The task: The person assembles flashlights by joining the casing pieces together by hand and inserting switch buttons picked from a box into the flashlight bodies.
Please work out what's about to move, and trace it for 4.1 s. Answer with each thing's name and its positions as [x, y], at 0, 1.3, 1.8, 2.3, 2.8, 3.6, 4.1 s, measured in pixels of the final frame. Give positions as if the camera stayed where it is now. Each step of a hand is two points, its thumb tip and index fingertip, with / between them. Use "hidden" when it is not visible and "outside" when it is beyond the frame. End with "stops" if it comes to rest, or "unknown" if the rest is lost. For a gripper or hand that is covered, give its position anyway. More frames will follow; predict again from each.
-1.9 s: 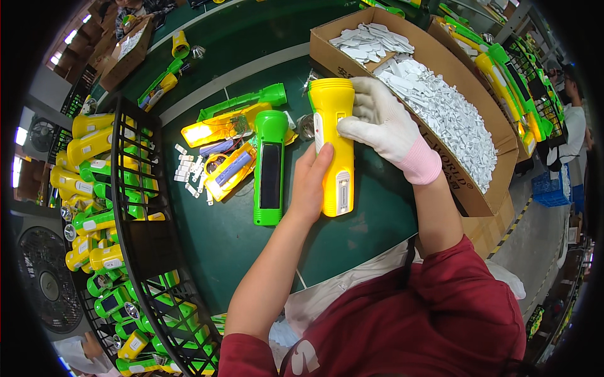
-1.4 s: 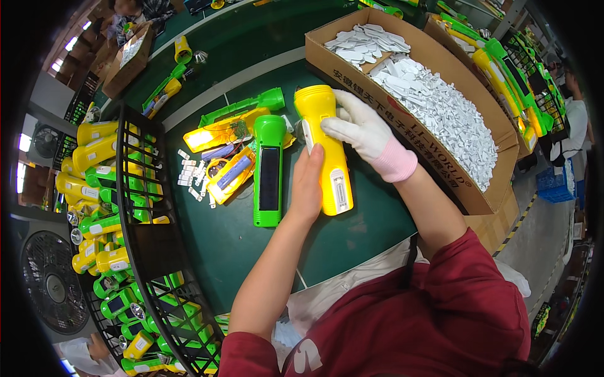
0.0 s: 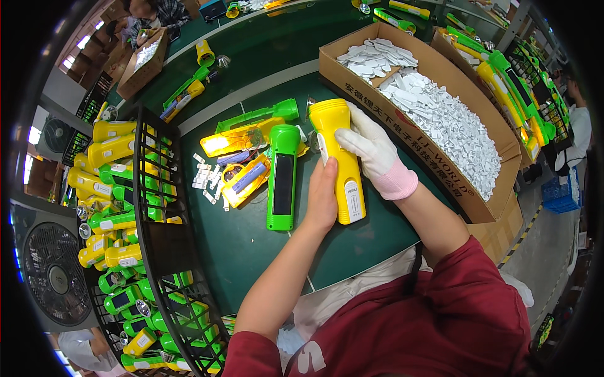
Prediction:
yellow and green flashlight: [340, 160] [279, 49] [292, 35] stops
yellow and green flashlight: [185, 94] [185, 94] [185, 94] [178, 93] [194, 76] [303, 148] [301, 141]
left hand: [329, 158]/[345, 149] [374, 182]/[365, 181] [381, 197]/[375, 189] [367, 185]/[369, 165] [371, 181]/[362, 186] [289, 146]/[327, 136] [314, 145]/[311, 130]
right hand: [340, 131]/[329, 106] [275, 63]/[296, 56] [210, 81]/[211, 55] [199, 96]/[197, 81] [232, 82]/[225, 63] [333, 129]/[316, 119] [327, 164]/[327, 124]

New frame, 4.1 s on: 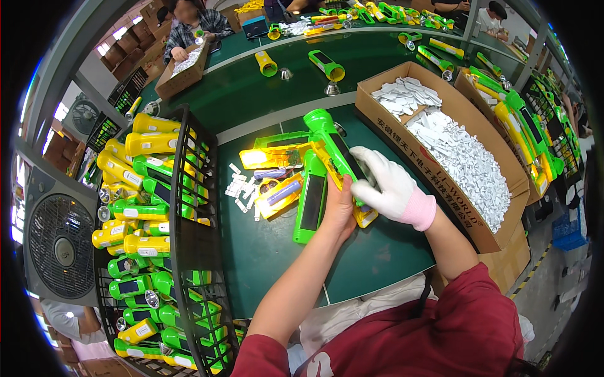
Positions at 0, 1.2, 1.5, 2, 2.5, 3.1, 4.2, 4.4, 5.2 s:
yellow and green flashlight: [340, 165] [332, 169] [328, 167] [325, 171] [324, 173] [325, 173] [361, 177] stops
left hand: [346, 171]/[342, 158] [325, 166]/[345, 159] [317, 168]/[344, 158] [303, 169]/[340, 158] [303, 168]/[341, 158] [319, 165]/[344, 160] [366, 185]/[364, 169] [370, 184]/[361, 160] [374, 186]/[357, 161]
right hand: [357, 188]/[359, 153] [352, 184]/[356, 154] [349, 197]/[341, 160] [347, 204]/[335, 167] [345, 206]/[333, 170] [348, 204]/[337, 165] [429, 118]/[432, 116] [430, 132]/[433, 130] [365, 158]/[366, 168]

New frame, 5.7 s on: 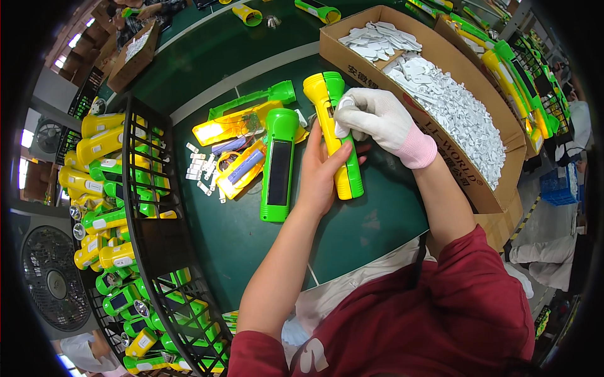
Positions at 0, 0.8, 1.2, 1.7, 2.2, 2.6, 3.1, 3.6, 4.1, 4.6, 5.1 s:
yellow and green flashlight: [335, 135] [337, 133] [344, 137] [349, 140] [337, 137] [353, 148] [351, 149] [358, 136] [352, 136] [288, 126] [322, 132]
white oval plastic cover: [343, 118] [341, 118] [349, 121] [355, 124] [343, 122] [355, 135] [352, 135] [325, 134] [296, 134] [268, 134] [305, 126]
small white switch button: hidden hidden hidden hidden hidden hidden hidden hidden hidden [356, 159] [340, 108]
left hand: [348, 143]/[334, 112] [350, 140]/[330, 110] [358, 145]/[341, 113] [362, 148]/[345, 115] [345, 144]/[322, 111] [358, 144]/[348, 120] [356, 145]/[351, 126] [367, 160]/[334, 123] [367, 152]/[334, 126] [288, 134]/[279, 117] [319, 133]/[325, 124]
right hand: [342, 119]/[345, 129] [342, 118]/[344, 126] [348, 123]/[352, 128] [357, 128]/[359, 130] [344, 125]/[349, 71] [361, 101]/[355, 93] [354, 101]/[352, 94] [370, 136]/[332, 89] [346, 96]/[338, 90] [364, 156]/[363, 149] [343, 111]/[341, 110]

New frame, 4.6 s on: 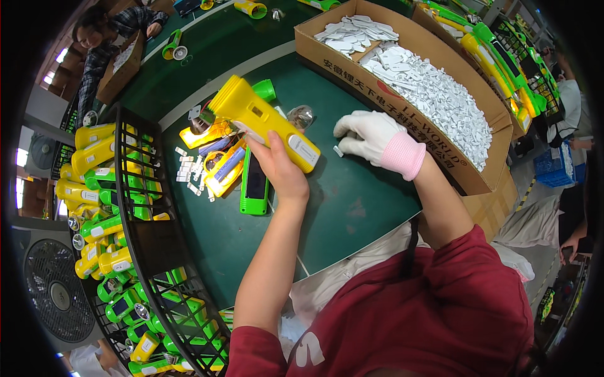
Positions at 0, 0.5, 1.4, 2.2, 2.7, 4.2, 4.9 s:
yellow and green flashlight: [267, 123] [302, 127] [316, 130] [317, 132] [322, 133] [332, 105] [248, 27]
white oval plastic cover: [249, 133] [284, 122] [300, 122] [300, 124] [304, 125] [335, 126] hidden
small white switch button: [338, 151] [315, 102] [318, 104] [315, 107] hidden hidden hidden
left hand: [268, 131]/[259, 116] [298, 128]/[304, 119] [320, 134]/[314, 124] [322, 137]/[315, 122] [327, 135]/[316, 124] [333, 143]/[317, 118] [345, 152]/[340, 136]
right hand: [344, 147]/[344, 140] [317, 104]/[316, 104] [321, 108]/[309, 82] [317, 107]/[301, 92] [318, 106]/[307, 96] [355, 142]/[361, 114] [237, 30]/[255, 15]

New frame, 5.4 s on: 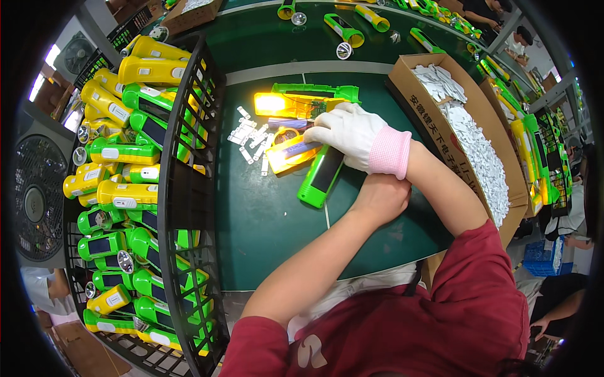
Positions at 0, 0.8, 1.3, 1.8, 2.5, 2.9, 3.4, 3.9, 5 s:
yellow and green flashlight with lit lamp: [327, 164] [306, 154] [391, 170] [382, 160] [380, 157] [380, 155] [381, 154] [377, 150] [382, 156]
left hand: [403, 188]/[404, 177] [400, 184]/[403, 169] [364, 126]/[400, 132] [373, 136]/[387, 134] [359, 130]/[381, 132] [367, 130]/[386, 132] [373, 132]/[388, 128] [393, 149]/[390, 136] [378, 150]/[392, 131]
right hand: [340, 146]/[314, 137] [338, 158]/[319, 139] [402, 170]/[380, 157] [397, 191]/[406, 154] [389, 178]/[402, 142] [385, 179]/[396, 142] [386, 179]/[397, 141] [376, 195]/[389, 150] [431, 89]/[423, 81]

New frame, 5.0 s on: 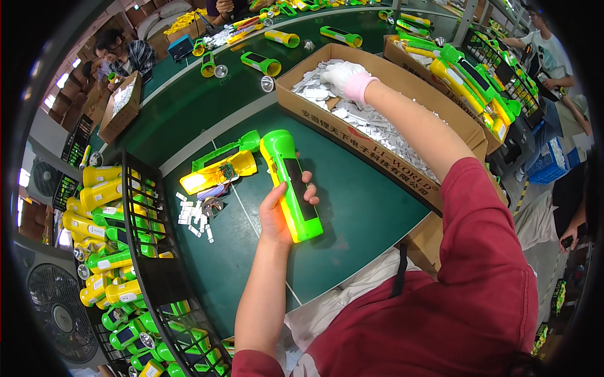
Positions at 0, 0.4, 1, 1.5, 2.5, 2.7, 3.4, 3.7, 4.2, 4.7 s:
yellow and green flashlight with lit lamp: [291, 186] [292, 185] [290, 180] [298, 178] [301, 181] [295, 181] [310, 195] [309, 195] [316, 186] [313, 191]
white oval plastic cover: hidden hidden [323, 171] [299, 161] [298, 166] [291, 167] [310, 183] [308, 184] [326, 183] hidden
left hand: [281, 185]/[295, 155] [285, 183]/[296, 156] [305, 179]/[289, 160] [313, 181]/[289, 155] [314, 183]/[291, 155] [311, 182]/[288, 154] [312, 179]/[321, 172] [311, 180]/[321, 171] [321, 195]/[311, 159] [329, 194]/[314, 169]
right hand: [334, 85]/[324, 81] [326, 89]/[327, 83] [320, 172]/[332, 177] [297, 161]/[299, 162] [299, 169]/[303, 169] [292, 170]/[296, 154] [304, 153]/[305, 153] [300, 159]/[303, 151] [328, 123]/[305, 125] [294, 157]/[300, 145]

